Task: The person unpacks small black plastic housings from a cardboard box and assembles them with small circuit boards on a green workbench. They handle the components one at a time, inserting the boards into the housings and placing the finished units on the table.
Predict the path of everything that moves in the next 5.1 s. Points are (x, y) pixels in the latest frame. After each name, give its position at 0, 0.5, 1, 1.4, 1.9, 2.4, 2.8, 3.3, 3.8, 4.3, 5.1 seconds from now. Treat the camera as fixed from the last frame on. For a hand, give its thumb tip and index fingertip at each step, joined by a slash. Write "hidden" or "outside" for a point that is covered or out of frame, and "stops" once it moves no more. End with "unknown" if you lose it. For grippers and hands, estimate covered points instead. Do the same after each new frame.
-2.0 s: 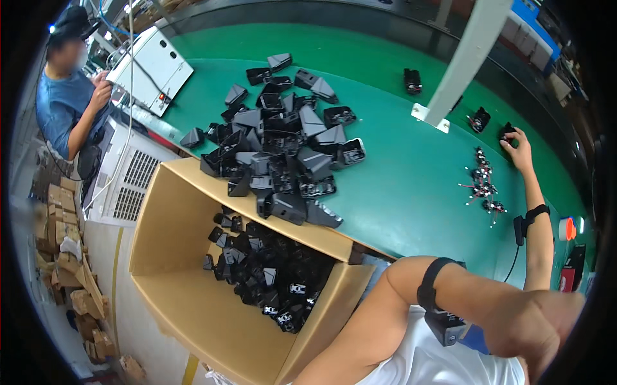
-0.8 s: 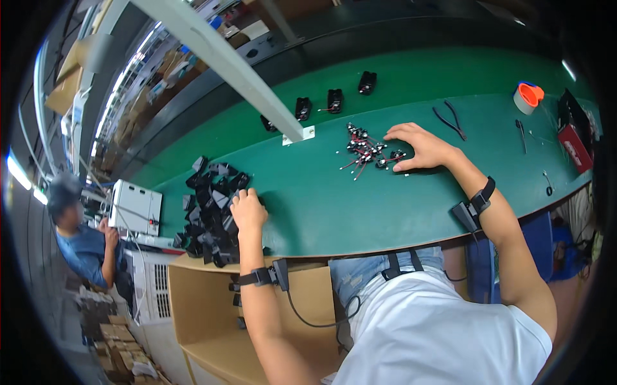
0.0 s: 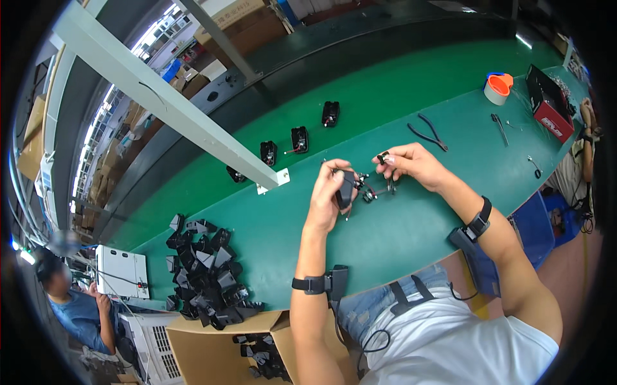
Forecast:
black plastic housing: (344, 190) (356, 185) (356, 185) (361, 188) (369, 187) (363, 193) (356, 191) (357, 178) (326, 191) (306, 245) (311, 153)
small wired circuit board: (384, 159) (381, 180) (377, 182) (381, 181) (385, 173) (374, 205) (370, 205) hidden hidden hidden hidden
left hand: (339, 171)/(346, 164) (378, 188)/(372, 175) (373, 181)/(370, 179) (377, 182)/(376, 182) (365, 185)/(373, 168) (360, 181)/(367, 187) (355, 177)/(362, 183) (351, 173)/(364, 172) (355, 189)/(339, 163) (349, 226)/(327, 200) (290, 205)/(268, 191)
right hand: (387, 159)/(375, 161) (385, 178)/(380, 188) (383, 190)/(378, 173) (387, 182)/(385, 173) (394, 177)/(394, 169) (380, 210)/(382, 203) (384, 218)/(375, 204) (397, 181)/(383, 181) (379, 155)/(357, 164) (355, 202)/(347, 212) (338, 155)/(334, 144)

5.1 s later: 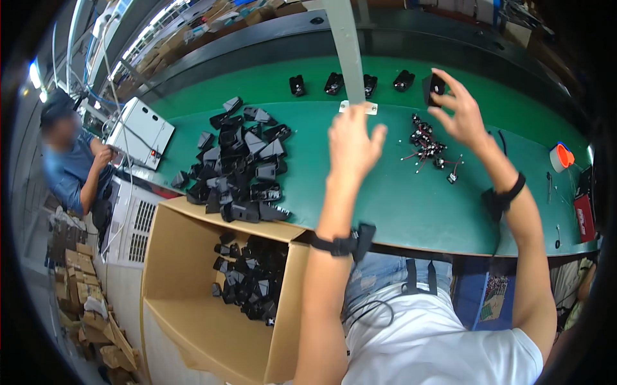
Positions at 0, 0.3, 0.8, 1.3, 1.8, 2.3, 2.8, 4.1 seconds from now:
black plastic housing: (435, 90) (446, 97) (441, 84) stops
black plastic housing: hidden hidden (336, 109) (416, 108) (432, 127) (442, 140) (450, 144) (440, 138)
small wired circuit board: hidden hidden hidden hidden (459, 137) (461, 147) (461, 147) (446, 150)
left hand: (376, 130)/(364, 108) (291, 133)/(269, 122) (337, 124)/(320, 102) (424, 115)/(414, 101) (434, 129)/(432, 119) (443, 144)/(446, 127) (452, 160)/(454, 128) (437, 136)/(445, 134)
right hand: (435, 114)/(435, 105) (442, 111)/(444, 102) (444, 115)/(445, 107) (444, 157)/(438, 138) (464, 137)/(461, 132) (467, 151)/(468, 145) (467, 149)/(469, 145) (451, 154)/(452, 153)

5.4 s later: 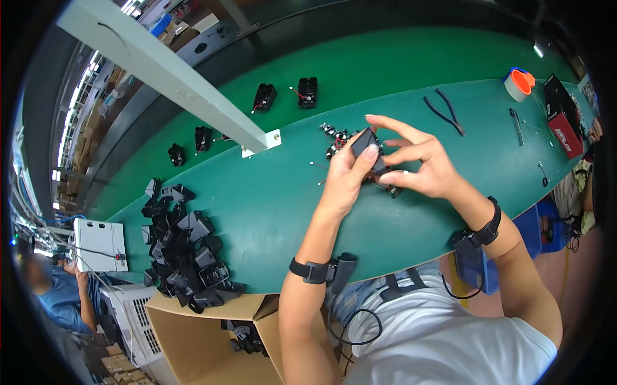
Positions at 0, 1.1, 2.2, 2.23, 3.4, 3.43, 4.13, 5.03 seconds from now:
black plastic housing: (368, 152) (336, 81) stops
black plastic housing: hidden (202, 212) (356, 150) (354, 148) (362, 165) (362, 163) (377, 74) (350, 83)
left hand: (372, 145)/(375, 130) (211, 217)/(197, 202) (353, 165)/(352, 132) (349, 159)/(353, 131) (369, 136)/(378, 137) (368, 136)/(377, 137) (212, 241)/(190, 242) (320, 154)/(299, 150)
right hand: (387, 182)/(381, 163) (374, 125)/(358, 114) (375, 162)/(370, 157) (378, 165)/(373, 158) (384, 179)/(380, 163) (383, 179)/(378, 164) (381, 89)/(380, 78) (346, 141)/(345, 126)

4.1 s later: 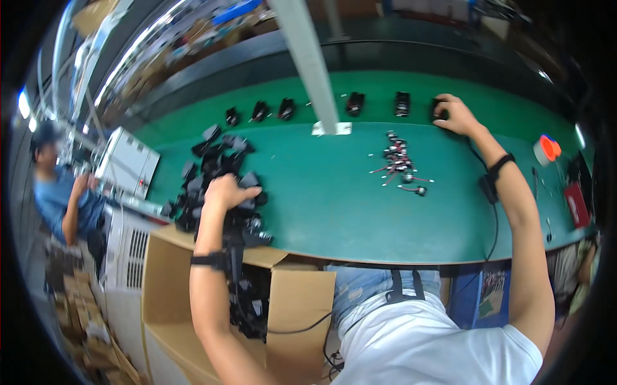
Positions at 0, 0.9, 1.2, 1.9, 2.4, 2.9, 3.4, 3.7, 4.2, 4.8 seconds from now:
black plastic housing: (440, 110) (420, 104) stops
black plastic housing: hidden hidden (381, 143) (423, 172) (429, 166) (428, 163) (426, 165) (421, 167) (416, 165) (413, 162)
small wired circuit board: hidden (407, 141) (428, 141) (431, 161) (434, 161) (437, 161) (440, 162) (426, 169) (423, 167) (420, 168)
left hand: (258, 192)/(233, 188) (381, 153)/(364, 145) (398, 148)/(375, 130) (435, 182)/(427, 153) (437, 181)/(429, 163) (437, 178)/(429, 159) (434, 184)/(417, 144) (431, 181)/(419, 135) (427, 179)/(416, 137) (417, 166)/(413, 143)
right hand: (438, 124)/(440, 115) (403, 151)/(405, 139) (432, 137)/(432, 137) (434, 160)/(433, 155) (454, 150)/(452, 145) (447, 154)/(444, 149) (447, 160)/(447, 157) (429, 171)/(429, 163) (428, 173)/(429, 164) (426, 168)/(426, 165)

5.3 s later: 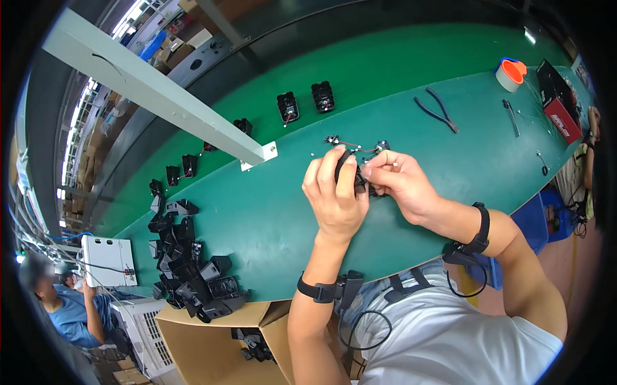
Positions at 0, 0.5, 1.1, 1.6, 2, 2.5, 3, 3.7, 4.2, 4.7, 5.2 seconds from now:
black plastic housing: (349, 171) (342, 165) (365, 173) (360, 167) (370, 169) (340, 178) (323, 211) (337, 210) (352, 78) (313, 104) (313, 104)
small wired circuit board: (363, 170) (352, 175) (358, 183) (364, 178) (365, 179) hidden hidden hidden hidden hidden hidden
left hand: (358, 171)/(351, 158) (364, 171)/(322, 143) (378, 205)/(351, 144) (381, 196)/(345, 142) (385, 201)/(355, 142) (373, 186)/(337, 138) (392, 184)/(349, 158) (399, 172)/(355, 135) (239, 248)/(216, 218) (216, 265)/(207, 248) (221, 263)/(204, 237)
right hand: (366, 169)/(369, 170) (363, 175)/(358, 168) (369, 183)/(365, 170) (375, 179)/(371, 163) (373, 179)/(372, 163) (374, 191)/(358, 158) (382, 168)/(357, 153) (391, 149)/(369, 126) (359, 77)/(346, 62) (369, 118)/(349, 92) (390, 160)/(383, 149)

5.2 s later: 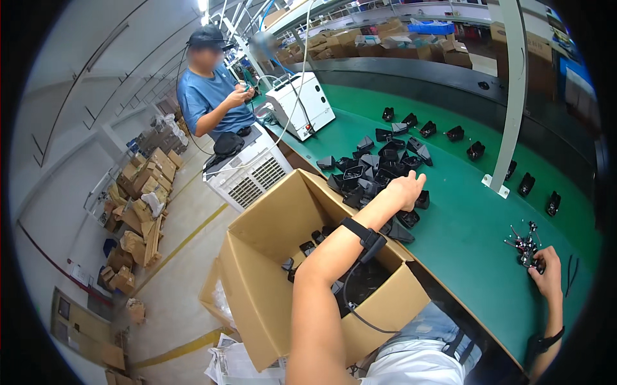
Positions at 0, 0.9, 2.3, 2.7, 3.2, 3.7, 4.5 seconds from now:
left hand: (405, 206)/(416, 180) (504, 276)/(522, 263) (509, 274)/(523, 257) (507, 279)/(521, 271) (507, 272)/(523, 258) (510, 277)/(523, 263) (516, 270)/(530, 250)
right hand: (535, 270)/(541, 259) (541, 256)/(542, 249) (527, 271)/(529, 271) (535, 266)/(536, 266) (529, 270)/(531, 269) (537, 265)/(537, 265) (536, 266)/(537, 266)

